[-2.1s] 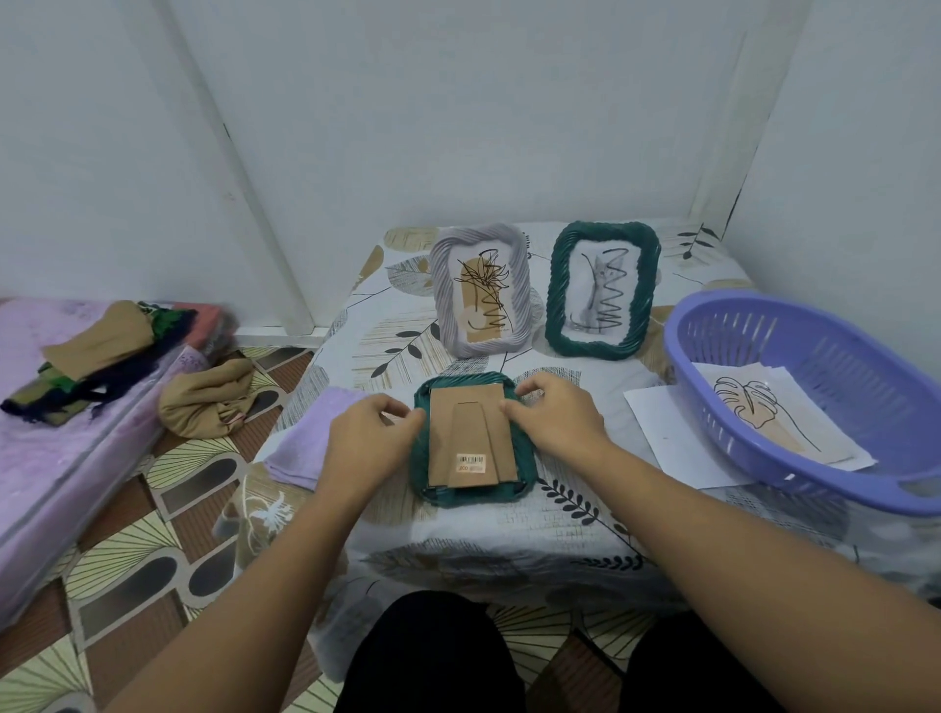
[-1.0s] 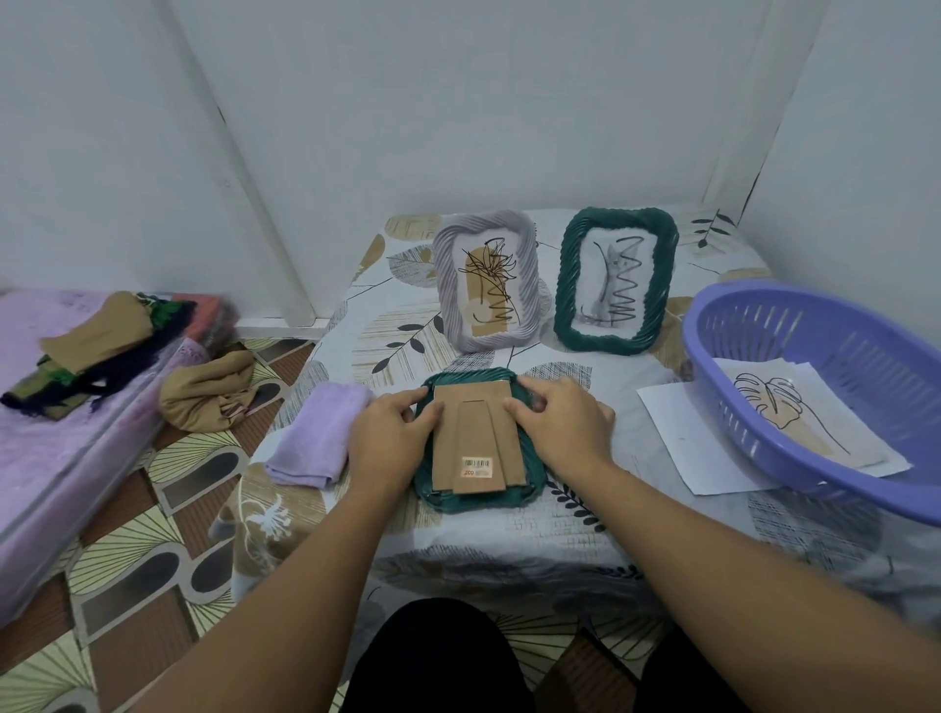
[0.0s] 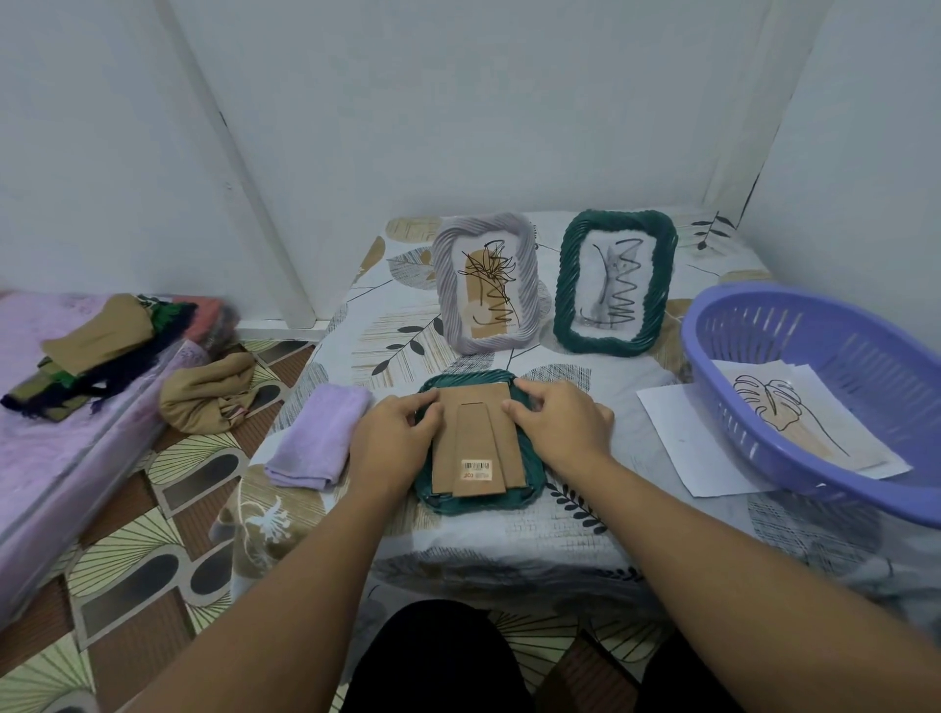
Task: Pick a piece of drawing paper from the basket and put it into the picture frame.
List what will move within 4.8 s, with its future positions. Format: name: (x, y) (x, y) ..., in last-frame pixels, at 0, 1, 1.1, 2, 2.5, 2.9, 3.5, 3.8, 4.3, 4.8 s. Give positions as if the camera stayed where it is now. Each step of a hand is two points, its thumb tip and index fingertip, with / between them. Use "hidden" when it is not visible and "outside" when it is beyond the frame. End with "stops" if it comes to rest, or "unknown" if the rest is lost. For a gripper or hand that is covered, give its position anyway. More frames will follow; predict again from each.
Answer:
left hand: (435, 398)/(433, 384) (435, 398)/(433, 395) (435, 399)/(431, 397) (441, 498)/(423, 503) (438, 485)/(423, 504) (440, 442)/(433, 444) (464, 447)/(459, 415) stops
right hand: (509, 392)/(517, 383) (506, 390)/(514, 376) (505, 391)/(516, 376) (452, 463)/(460, 429) (451, 463)/(460, 432) (453, 464)/(460, 434) (508, 493)/(492, 464) (515, 503)/(501, 473) (516, 492)/(513, 479) (510, 453)/(513, 453)

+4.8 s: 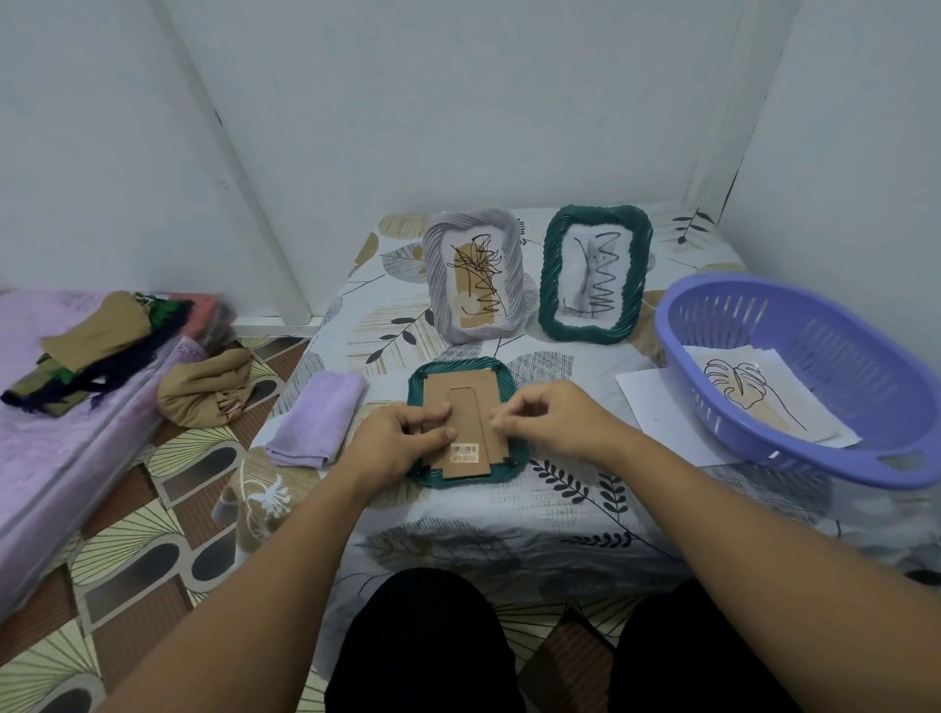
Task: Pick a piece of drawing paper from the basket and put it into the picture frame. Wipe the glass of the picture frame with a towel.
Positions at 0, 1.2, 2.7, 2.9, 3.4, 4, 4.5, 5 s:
green picture frame with rose drawing: (465, 422) (439, 389) (492, 426) stops
lilac towel: (316, 419) (316, 419) (316, 419) (316, 419) (323, 417) (325, 411) (374, 395) (388, 409)
left hand: (453, 428)/(450, 405) (465, 359)/(450, 372) (456, 414)/(434, 429) (452, 410)/(431, 426) (329, 391)/(334, 368) (340, 368)/(326, 374) (379, 360)/(376, 352) (401, 362)/(387, 354)
right hand: (495, 431)/(498, 432) (550, 313)/(499, 345) (513, 386)/(531, 372) (515, 386)/(532, 368) (517, 385)/(533, 365) (516, 386)/(534, 364) (439, 372)/(438, 339) (410, 370)/(417, 359)

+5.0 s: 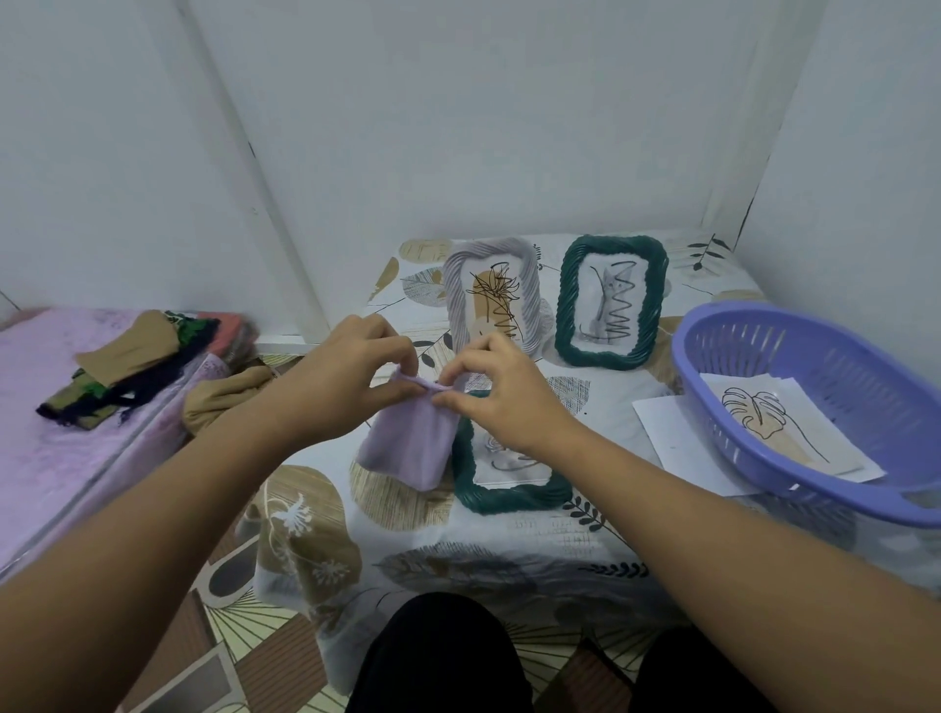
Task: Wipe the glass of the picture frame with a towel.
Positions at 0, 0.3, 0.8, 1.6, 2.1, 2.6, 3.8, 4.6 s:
lilac towel: (410, 434) (428, 421) (446, 403) (572, 471) (547, 486) (544, 474) (554, 472) (562, 472)
left hand: (423, 387)/(410, 379) (391, 388)/(367, 389) (358, 354)/(365, 358) (469, 393)/(458, 401) (472, 398)/(467, 409) (458, 449)/(456, 410) (462, 462)/(458, 418) (466, 469)/(458, 419)
right hand: (431, 395)/(438, 384) (471, 381)/(482, 378) (507, 351)/(505, 356) (580, 355)/(600, 355) (493, 444)/(498, 439) (501, 420)/(502, 392) (501, 417)/(497, 412) (500, 419)/(496, 416)

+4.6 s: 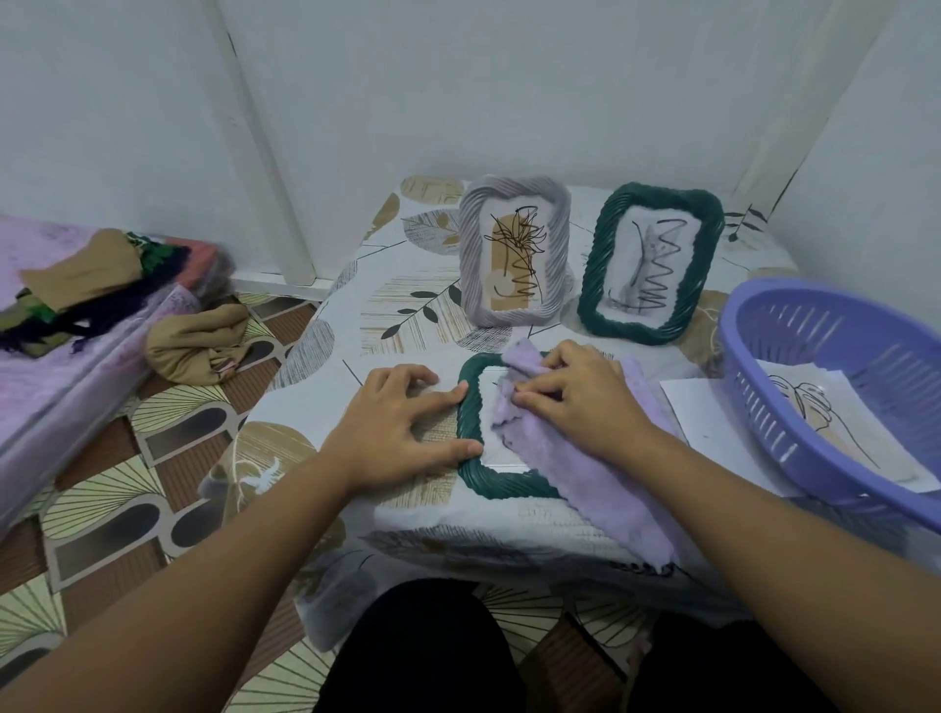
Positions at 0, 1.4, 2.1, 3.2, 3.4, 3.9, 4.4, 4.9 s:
lilac towel: (588, 456) (587, 458) (593, 459) (591, 465) (582, 449) (591, 467) (597, 454) (599, 479)
right hand: (514, 388)/(509, 384) (510, 377)/(508, 373) (513, 386)/(510, 383) (510, 392)/(509, 389) (514, 364)/(514, 365) (509, 400)/(507, 397) (532, 369)/(531, 370) (526, 408)/(522, 410)

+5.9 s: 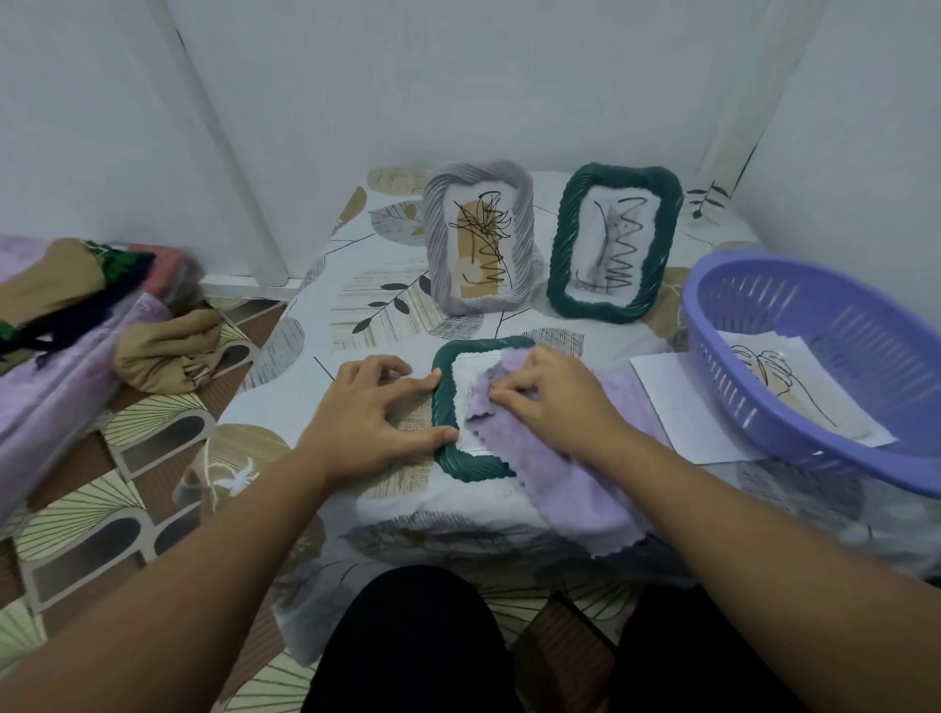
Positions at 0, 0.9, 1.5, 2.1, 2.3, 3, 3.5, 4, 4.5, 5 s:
lilac towel: (568, 456) (584, 460) (598, 478) (573, 464) (594, 472) (579, 470) (559, 470) (572, 465) (559, 470) (583, 468)
right hand: (491, 390)/(489, 389) (513, 384)/(508, 384) (524, 436)/(519, 429) (499, 406)/(498, 401) (519, 412)/(515, 408) (505, 411)/(502, 406) (477, 426)/(475, 424) (495, 404)/(491, 399) (479, 431)/(476, 429) (502, 403)/(499, 398)

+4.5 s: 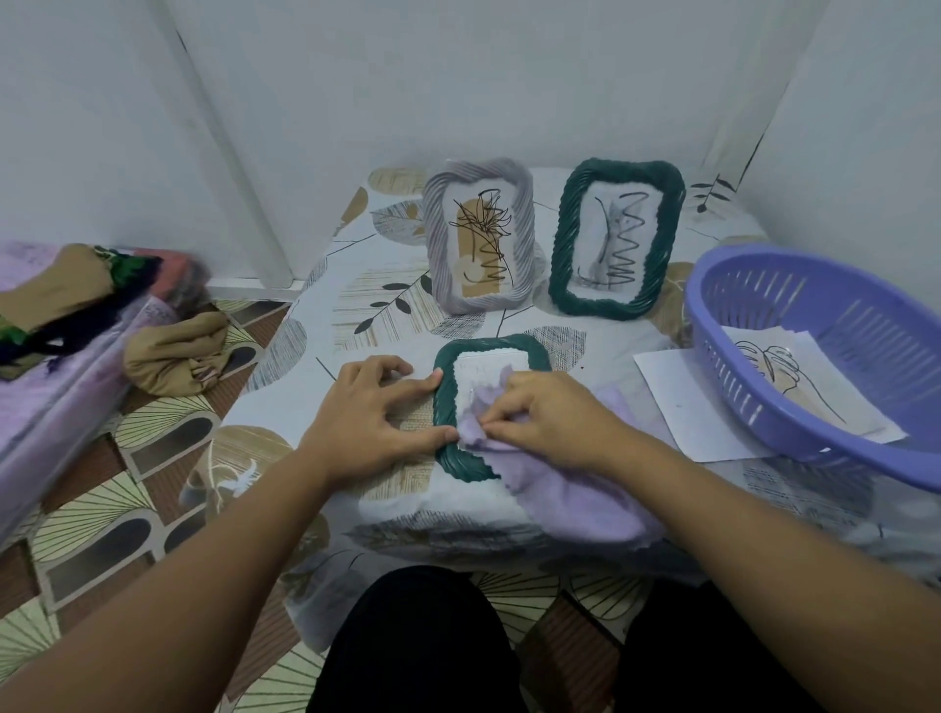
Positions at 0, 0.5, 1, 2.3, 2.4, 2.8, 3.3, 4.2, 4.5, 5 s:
green picture frame with rose drawing: (494, 407) (494, 407) (493, 407) (494, 406) (495, 407) (496, 405) (495, 406) (498, 406) (496, 396) (412, 344)
lilac towel: (562, 469) (586, 467) (564, 450) (620, 457) (623, 459) (619, 457) (616, 460) (624, 448) (612, 454) (612, 454)
left hand: (451, 431)/(440, 375) (452, 432)/(439, 375) (452, 430)/(439, 375) (460, 393)/(420, 374) (454, 388)/(423, 383) (459, 392)/(436, 385) (461, 395)/(439, 391) (465, 385)/(440, 387) (456, 371)/(456, 379) (363, 331)/(383, 332)
right hand: (480, 430)/(478, 428) (504, 402)/(500, 397) (492, 378)/(489, 375) (563, 355)/(564, 352) (548, 360)/(547, 351) (574, 374)/(567, 361) (538, 417)/(535, 416) (585, 376)/(587, 400) (559, 378)/(584, 412) (473, 279)/(429, 324)

